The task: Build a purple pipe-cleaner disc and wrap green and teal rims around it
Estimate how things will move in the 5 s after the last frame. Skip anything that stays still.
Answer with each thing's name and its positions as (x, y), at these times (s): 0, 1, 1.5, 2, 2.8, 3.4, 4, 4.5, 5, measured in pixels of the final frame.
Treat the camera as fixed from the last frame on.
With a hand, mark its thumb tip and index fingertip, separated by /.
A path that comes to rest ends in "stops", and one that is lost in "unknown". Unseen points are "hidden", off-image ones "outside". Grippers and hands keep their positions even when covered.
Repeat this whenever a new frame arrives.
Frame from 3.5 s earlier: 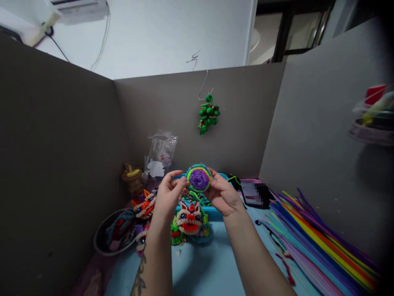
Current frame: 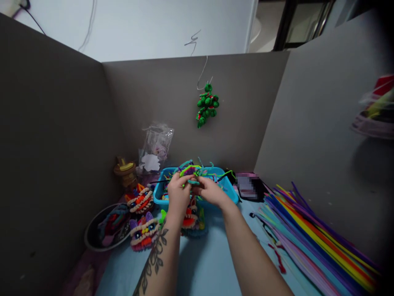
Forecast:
purple pipe-cleaner disc with green rim: (187, 169) (148, 165) (158, 165) (158, 164) (170, 169) (186, 166) (199, 174) (194, 172) (190, 165)
teal pipe cleaner: (195, 182) (191, 168) (195, 167) (192, 172) (249, 180) (228, 217) (224, 239) (220, 230) (207, 184)
left hand: (188, 182)/(195, 175) (158, 170)/(156, 171) (153, 168)/(161, 169) (154, 169)/(159, 171) (172, 173)/(166, 165) (185, 175)/(168, 154) (185, 180)/(185, 164) (190, 174)/(185, 171) (187, 172)/(175, 169)
right hand: (193, 188)/(190, 185) (226, 163)/(226, 165) (235, 161)/(237, 164) (236, 160)/(241, 167) (271, 158)/(269, 159) (202, 184)/(199, 187) (212, 173)/(213, 175) (204, 174)/(203, 176) (202, 180)/(200, 186)

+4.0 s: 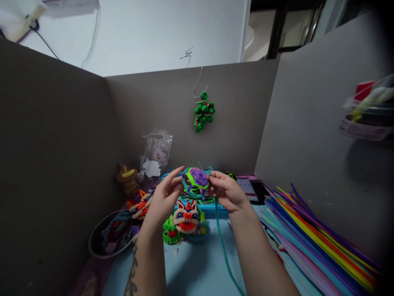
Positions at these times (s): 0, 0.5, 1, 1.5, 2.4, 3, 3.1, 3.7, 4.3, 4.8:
purple pipe-cleaner disc with green rim: (197, 179) (192, 178) (188, 171) (189, 170) (194, 171) (186, 167) (186, 168) (192, 166) (188, 174) (192, 173)
teal pipe cleaner: (222, 243) (218, 233) (205, 189) (206, 188) (207, 189) (185, 234) (170, 237) (191, 213) (191, 226) (196, 223)
left hand: (184, 185)/(183, 170) (188, 179)/(184, 176) (186, 178)/(174, 175) (188, 179)/(174, 176) (196, 183)/(184, 179) (180, 176)/(170, 175) (180, 177)/(172, 175) (190, 181)/(183, 178) (193, 184)/(190, 179) (188, 184)/(189, 185)
right hand: (208, 178)/(210, 180) (202, 179)/(201, 181) (200, 185)/(198, 191) (203, 184)/(200, 190) (204, 184)/(202, 190) (205, 177)/(209, 173) (199, 180)/(202, 172) (192, 180)/(193, 175) (198, 186)/(193, 176) (195, 187)/(190, 183)

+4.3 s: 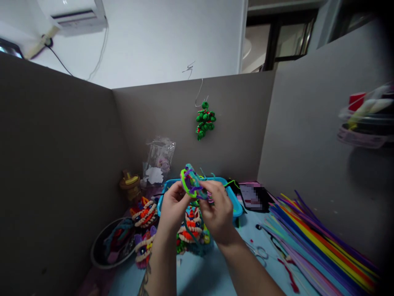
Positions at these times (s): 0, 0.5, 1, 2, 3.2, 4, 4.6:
purple pipe-cleaner disc with green rim: (192, 182) (196, 181) (195, 187) (195, 188) (184, 174) (189, 175) (192, 175)
teal pipe cleaner: (196, 234) (201, 231) (196, 239) (198, 244) (232, 191) (228, 194) (242, 223)
left hand: (197, 192)/(195, 187) (193, 191)/(193, 192) (200, 193)/(197, 194) (200, 191)/(199, 190) (186, 181)/(173, 175) (188, 183)/(173, 176) (192, 185)/(166, 174)
right hand: (203, 194)/(197, 184) (200, 195)/(195, 190) (205, 200)/(196, 191) (205, 200)/(196, 193) (198, 188)/(200, 188) (198, 188)/(199, 188) (200, 192)/(199, 194)

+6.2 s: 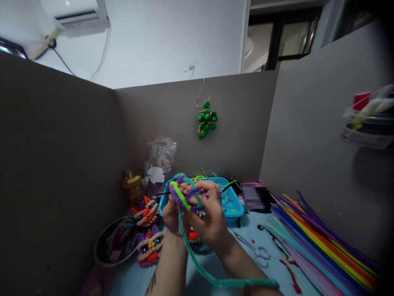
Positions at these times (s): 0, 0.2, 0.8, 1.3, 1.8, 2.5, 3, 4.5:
purple pipe-cleaner disc with green rim: (183, 192) (193, 180) (195, 176) (197, 177) (198, 175) (194, 176) stops
teal pipe cleaner: (206, 274) (222, 245) (230, 217) (219, 187) (224, 184) (238, 183) (237, 195) (240, 190)
right hand: (187, 205)/(183, 202) (194, 191)/(193, 186) (193, 196)/(198, 178) (202, 188)/(204, 186) (205, 183)/(206, 184) (208, 181)/(210, 179) (202, 185)/(205, 185) (208, 182)/(210, 184)

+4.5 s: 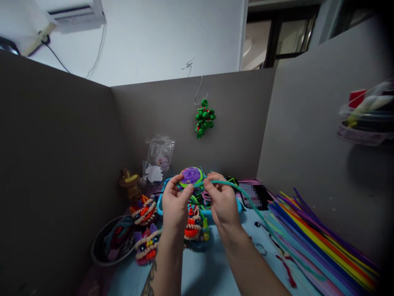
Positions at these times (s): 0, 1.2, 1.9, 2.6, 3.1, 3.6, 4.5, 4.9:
purple pipe-cleaner disc with green rim: (191, 176) (190, 176) (166, 173) (183, 178) (188, 179) (186, 178) (185, 176) (188, 177)
teal pipe cleaner: (237, 188) (224, 180) (196, 183) (217, 164) (219, 166) (219, 166) (210, 174) (211, 175)
left hand: (193, 184)/(183, 176) (190, 183)/(183, 174) (165, 180)/(156, 174) (182, 184)/(177, 176) (185, 186)/(181, 178) stops
right hand: (205, 180)/(207, 182) (206, 178)/(205, 179) (200, 199)/(202, 202) (225, 174)/(223, 175) (216, 173)/(215, 176) (217, 173)/(218, 175) (210, 177)/(211, 178) (213, 176)/(216, 182)

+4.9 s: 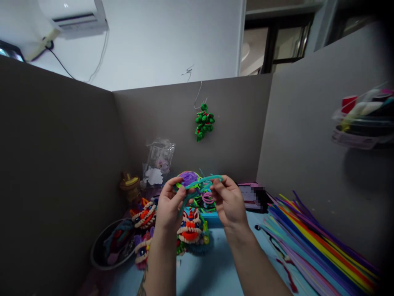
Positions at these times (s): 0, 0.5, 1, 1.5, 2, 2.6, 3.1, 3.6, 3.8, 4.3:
purple pipe-cleaner disc with green rim: (188, 179) (187, 178) (186, 178) (189, 180) (191, 179) (193, 179) (191, 179) (186, 178) (182, 181) (179, 179)
teal pipe cleaner: (211, 178) (200, 182) (189, 186) (205, 205) (215, 206) (219, 195) (214, 181) (215, 184) (224, 182) (218, 181)
left hand: (188, 187)/(180, 180) (186, 186)/(180, 180) (186, 187)/(179, 179) (187, 187)/(182, 180) (190, 189)/(184, 180) (194, 189)/(187, 182) (192, 190)/(186, 183) (189, 187)/(182, 180) (184, 186)/(178, 182) (178, 184)/(171, 179)
right hand: (212, 178)/(215, 184) (203, 185)/(204, 182) (202, 186)/(201, 183) (203, 187)/(200, 185) (204, 187)/(201, 189) (206, 183)/(205, 187) (202, 190)/(201, 192) (200, 185)/(199, 188) (224, 178)/(224, 182) (227, 178)/(223, 172)

